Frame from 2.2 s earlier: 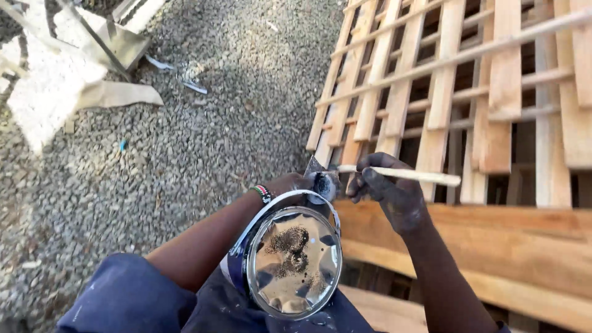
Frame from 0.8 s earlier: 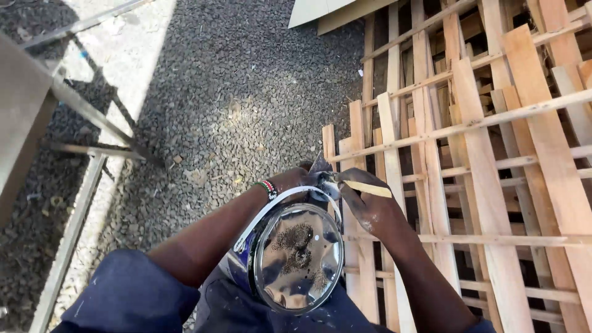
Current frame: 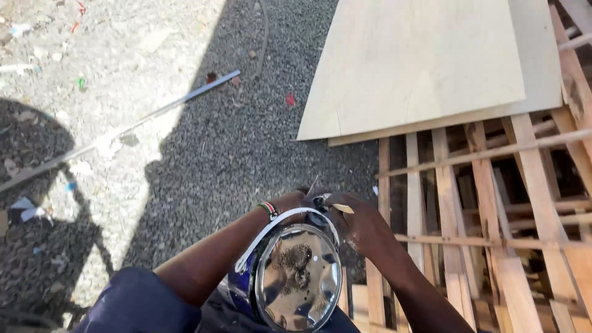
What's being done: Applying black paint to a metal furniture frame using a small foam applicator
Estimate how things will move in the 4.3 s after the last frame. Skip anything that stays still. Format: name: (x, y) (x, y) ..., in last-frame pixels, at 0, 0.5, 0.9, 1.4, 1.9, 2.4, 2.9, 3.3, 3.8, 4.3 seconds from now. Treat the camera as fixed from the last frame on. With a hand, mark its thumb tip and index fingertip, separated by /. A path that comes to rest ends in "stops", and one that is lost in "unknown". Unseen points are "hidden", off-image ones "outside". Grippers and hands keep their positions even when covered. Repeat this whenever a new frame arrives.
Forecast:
metal paint can with white handle: (292, 274) (278, 135) (284, 77) (295, 4) outside outside outside outside outside outside
wooden stirring stick: (339, 207) (327, 53) outside outside outside outside outside outside outside outside
small paint-stained cup: (321, 203) (311, 71) (312, 15) outside outside outside outside outside outside outside
flat metal scrapers: (314, 188) (310, 79) (310, 33) outside outside outside outside outside outside outside
tool with orange and black handle: (302, 191) (299, 78) (301, 32) outside outside outside outside outside outside outside
left hand: (325, 197)/(322, 199) (308, 97)/(303, 103) (306, 38)/(307, 43) outside outside outside outside outside outside outside
right hand: (326, 209)/(322, 196) (315, 46)/(316, 43) outside outside outside outside outside outside outside outside

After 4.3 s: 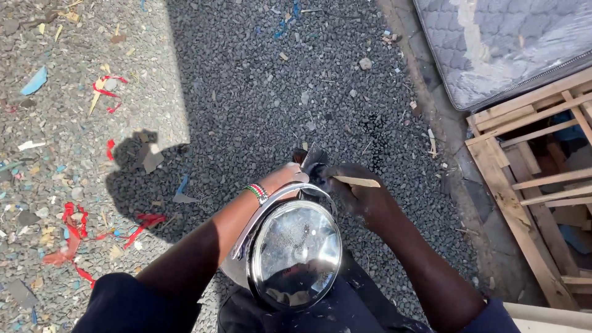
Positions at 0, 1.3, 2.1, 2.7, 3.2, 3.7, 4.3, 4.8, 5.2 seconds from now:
metal paint can with white handle: (291, 251) (273, 115) (261, 38) (238, 2) outside outside outside outside outside
wooden stirring stick: (354, 181) outside outside outside outside outside outside outside outside
small paint-stained cup: (320, 175) (291, 30) outside outside outside hidden hidden hidden hidden
flat metal scrapers: (314, 160) (289, 42) outside outside outside outside outside outside outside
tool with orange and black handle: (299, 155) (276, 38) outside outside outside outside outside outside outside
left hand: (305, 184)/(299, 187) (279, 47)/(276, 48) outside outside outside outside outside outside outside
right hand: (330, 186)/(327, 173) outside outside outside outside outside outside outside outside

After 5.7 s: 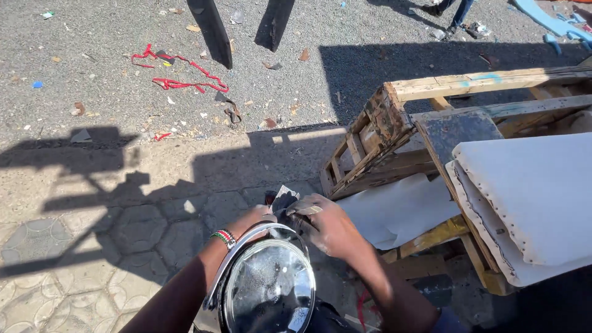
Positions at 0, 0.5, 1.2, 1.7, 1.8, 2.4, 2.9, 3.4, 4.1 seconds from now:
metal paint can with white handle: (266, 283) (279, 248) (286, 196) (305, 191) (309, 187) (331, 159) (356, 154) (385, 152) (437, 109)
wooden stirring stick: (307, 210) (333, 167) (361, 117) (392, 121) (398, 117) (426, 128) (455, 125) (491, 168) hidden
small paint-stained cup: hidden hidden hidden (376, 120) (380, 113) (404, 121) (434, 131) (460, 158) (501, 161)
flat metal scrapers: (285, 200) (313, 167) (341, 145) (365, 159) (371, 160) (390, 156) (418, 154) (431, 168) (475, 131)
tool with orange and black handle: (271, 197) (300, 161) (332, 136) (358, 150) (363, 151) (391, 148) (420, 146) hidden hidden
left hand: (273, 227)/(276, 223) (301, 178)/(300, 181) (316, 150)/(316, 151) (337, 166)/(349, 160) (342, 165)/(356, 159) (378, 153)/(371, 158) (406, 145)/(403, 152) (417, 155)/(416, 158) (468, 114)/(462, 120)
right hand: (313, 237)/(306, 224) (327, 187)/(326, 175) (347, 130)/(346, 127) (373, 121)/(373, 123) (378, 113)/(376, 117) (407, 119)/(408, 129) (439, 129)/(434, 136) (471, 162)/(468, 168) (503, 164)/(502, 171)

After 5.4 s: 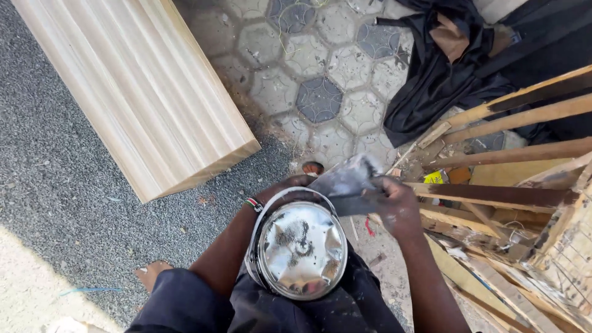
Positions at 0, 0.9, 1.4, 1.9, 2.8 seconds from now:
metal paint can with white handle: (300, 248) (269, 244) (277, 238) (302, 227) (324, 225)
small paint-stained cup: (370, 167) (392, 177) (379, 194) (369, 188) (378, 180)
flat metal scrapers: (347, 187) (360, 192) (353, 210) (350, 197) (352, 184)
tool with orange and black handle: (313, 169) (292, 174) (254, 174) (267, 180) (287, 189)
left hand: (302, 199)/(317, 189) (273, 183)/(285, 180) (249, 191)/(256, 185) (264, 200)/(266, 194) (296, 215)/(299, 199)
right hand: (365, 195)/(364, 187) (376, 200)/(380, 195) (365, 214)/(367, 210) (357, 201)/(361, 199) (346, 212)/(350, 213)

